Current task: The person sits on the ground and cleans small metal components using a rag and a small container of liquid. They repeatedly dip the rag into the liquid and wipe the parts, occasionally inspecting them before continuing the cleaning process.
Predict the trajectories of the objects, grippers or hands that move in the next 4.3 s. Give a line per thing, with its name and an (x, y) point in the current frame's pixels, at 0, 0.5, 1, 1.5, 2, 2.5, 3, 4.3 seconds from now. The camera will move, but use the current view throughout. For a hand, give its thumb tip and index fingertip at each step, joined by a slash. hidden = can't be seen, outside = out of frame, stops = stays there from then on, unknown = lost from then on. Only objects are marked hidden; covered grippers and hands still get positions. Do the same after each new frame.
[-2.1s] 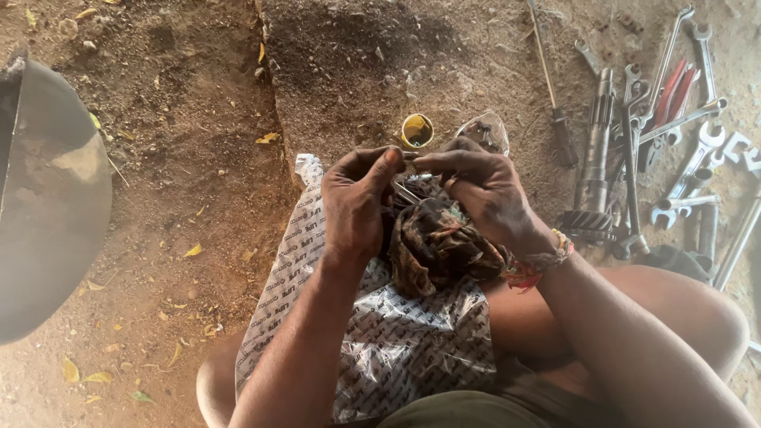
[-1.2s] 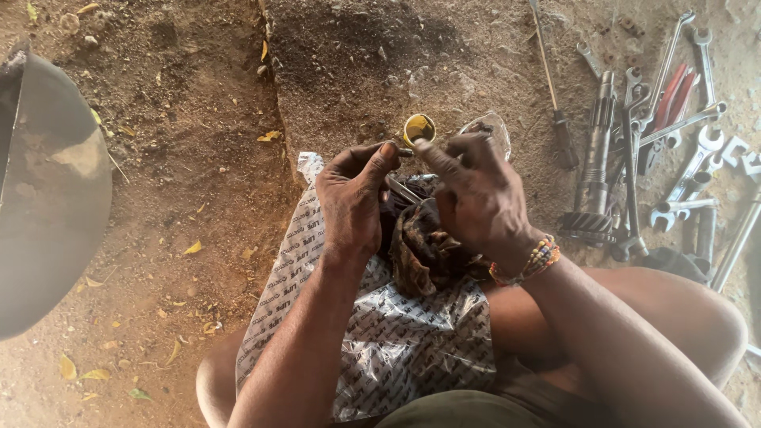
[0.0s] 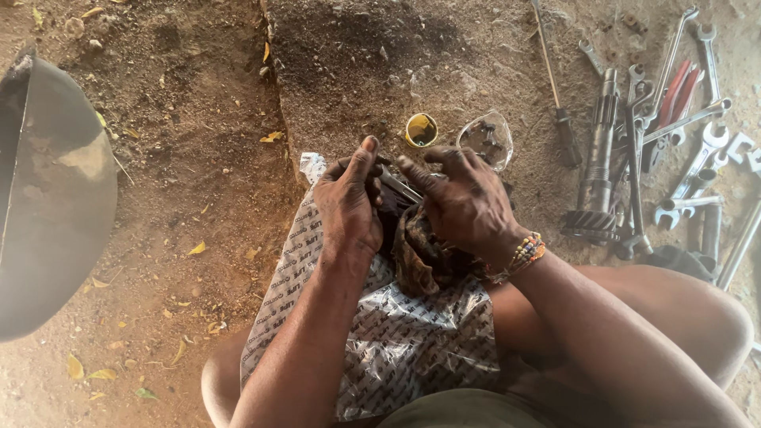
small steel pin: (383, 159) (384, 157) (391, 154) (396, 158) (401, 161) (397, 151) (409, 147) (424, 153)
left hand: (367, 149)/(365, 158) (365, 151)/(364, 156) (371, 149)/(375, 156) (359, 155)/(373, 159) (374, 166)/(389, 173) (376, 155)/(384, 150) (394, 160)/(396, 146) (412, 164)/(414, 155)
right hand: (433, 188)/(394, 159) (428, 192)/(397, 161) (432, 177)/(409, 147) (415, 174)/(425, 158) (408, 176)/(430, 146) (454, 149)/(457, 125) (455, 146)/(458, 117) (447, 152)/(449, 124)

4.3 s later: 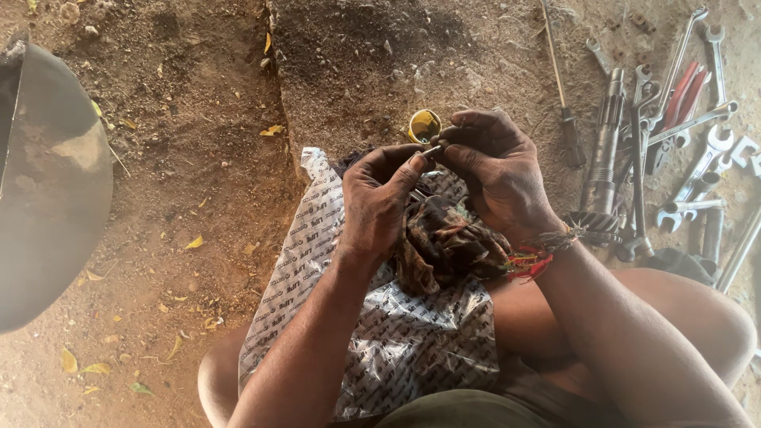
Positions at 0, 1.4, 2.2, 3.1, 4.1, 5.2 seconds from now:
small steel pin: (430, 151) (440, 162) (435, 157) (439, 161) (443, 163) (477, 181)
left hand: (418, 162)/(421, 152) (425, 170)/(431, 151) (420, 160)/(424, 145) (422, 164)/(429, 150) (432, 169)/(434, 165) (468, 195)/(469, 178)
right hand: (455, 150)/(457, 121) (453, 138)/(448, 135) (450, 151)/(452, 107) (458, 140)/(446, 132) (456, 141)/(441, 131) (490, 163)/(473, 146)

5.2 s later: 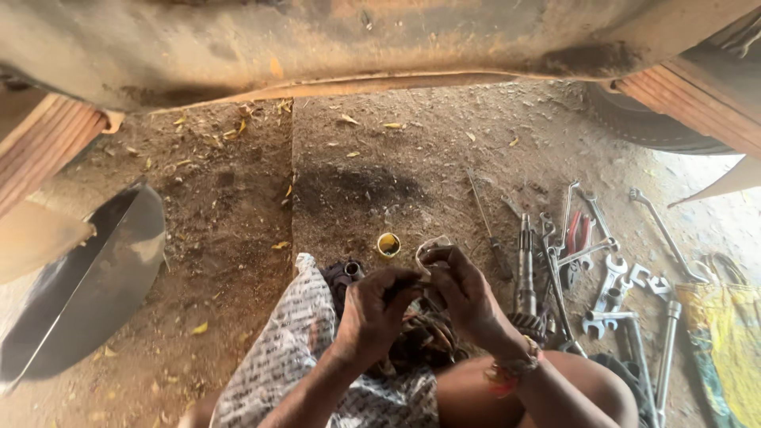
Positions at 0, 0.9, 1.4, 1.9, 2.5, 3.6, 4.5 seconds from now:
small steel pin: (423, 281) (413, 290) (419, 288) (422, 292) (426, 293) (418, 290) (409, 273)
left hand: (414, 287)/(415, 276) (402, 295)/(403, 289) (405, 294)/(406, 294) (416, 300)/(414, 286) (424, 302)/(419, 290) (416, 289)/(409, 304) (402, 285)/(403, 272)
right hand: (433, 270)/(422, 259) (430, 290)/(432, 256) (436, 276)/(433, 261) (432, 277)/(430, 252) (438, 279)/(436, 257) (432, 283)/(433, 262) (462, 261)/(430, 260)

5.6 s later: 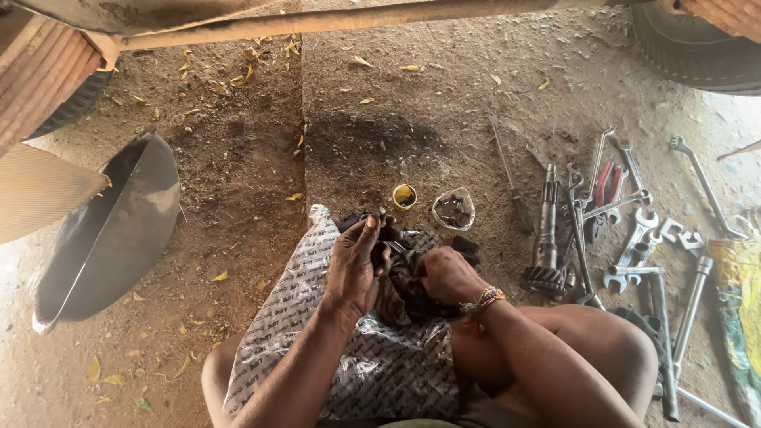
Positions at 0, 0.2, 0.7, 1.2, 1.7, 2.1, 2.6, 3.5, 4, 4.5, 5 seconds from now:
small steel pin: hidden hidden (417, 232) (480, 203) hidden hidden hidden hidden hidden hidden hidden
small steel pin: hidden hidden hidden hidden (466, 222) (475, 220) (409, 239) (412, 234) (404, 235) (407, 238) (411, 239)
dirty brown rag: (410, 289) (412, 290) (425, 295) stops
left hand: (371, 220)/(385, 229) (374, 223)/(385, 229) (406, 233)/(406, 255) (386, 248)/(392, 236) (399, 248)/(397, 238) (404, 251)/(402, 244) (402, 248)/(403, 236) (407, 253)/(409, 229) (398, 238)/(403, 236) (401, 241)/(404, 239) (396, 234)/(396, 231)
right hand: (428, 276)/(426, 285) (410, 270)/(426, 267) (426, 240)/(416, 224) (490, 204)/(489, 203) (474, 222)/(473, 210) (467, 219)/(472, 205) (415, 243)/(410, 245) (411, 241)/(406, 246) (413, 245)/(409, 234) (420, 241)/(413, 241) (430, 228)/(423, 225)

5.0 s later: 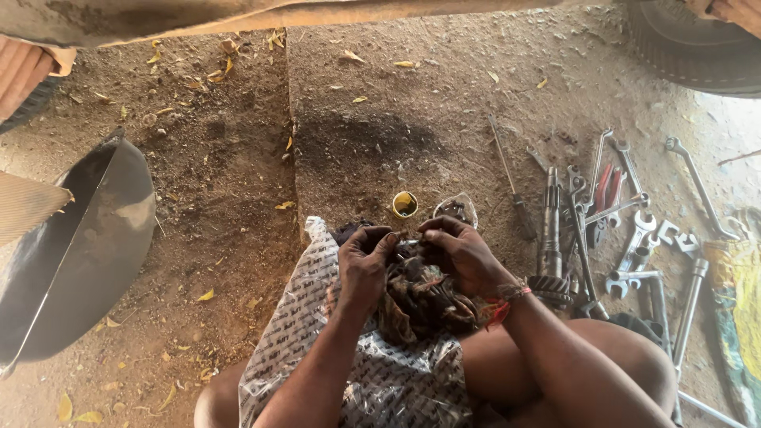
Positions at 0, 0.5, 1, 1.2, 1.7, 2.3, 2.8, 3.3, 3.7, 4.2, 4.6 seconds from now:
small steel pin: (408, 241) (389, 224) (390, 226) (391, 224) (394, 225) (395, 226) (408, 231) (410, 229) (410, 234) (404, 230) (409, 237)
left hand: (392, 237)/(391, 233) (383, 231)/(382, 227) (385, 231)/(384, 226) (386, 230)/(385, 225) (384, 228)/(385, 225) (386, 227)/(386, 225) (397, 235)/(401, 229) (403, 239)/(404, 230) (405, 239)/(407, 232) (390, 228)/(392, 225) (398, 234)/(399, 229)
right hand: (428, 230)/(420, 226) (413, 221)/(407, 208) (410, 223)/(407, 210) (409, 222)/(409, 212) (415, 237)/(405, 199) (413, 265)/(407, 230) (419, 252)/(412, 231) (440, 245)/(429, 223) (424, 257)/(412, 232) (414, 254)/(414, 213) (420, 267)/(412, 244)

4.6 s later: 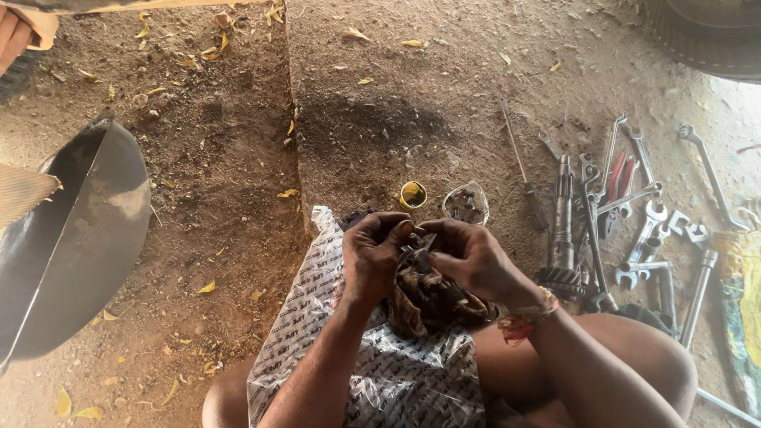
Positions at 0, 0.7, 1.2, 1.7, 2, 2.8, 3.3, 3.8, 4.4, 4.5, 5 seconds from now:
small steel pin: (417, 229) (418, 223) (416, 218) (408, 215) (413, 216) (401, 210) (421, 223) (417, 215) (414, 217) (414, 216) (426, 226)
left hand: (406, 226)/(407, 220) (415, 232)/(414, 225) (411, 228)/(411, 225) (398, 219)/(397, 217) (406, 226)/(407, 221) (387, 213)/(386, 212) (411, 232)/(410, 227) (413, 230)/(409, 221) (403, 224)/(402, 217) (400, 222)/(400, 215) (411, 228)/(412, 223)
right hand: (429, 260)/(419, 236) (464, 240)/(429, 222) (432, 254)/(425, 201) (429, 249)/(421, 209) (435, 241)/(428, 203) (426, 252)/(413, 207) (437, 238)/(425, 218) (439, 239)/(428, 211) (450, 228)/(443, 208) (455, 226)/(444, 205) (446, 225)/(447, 199)

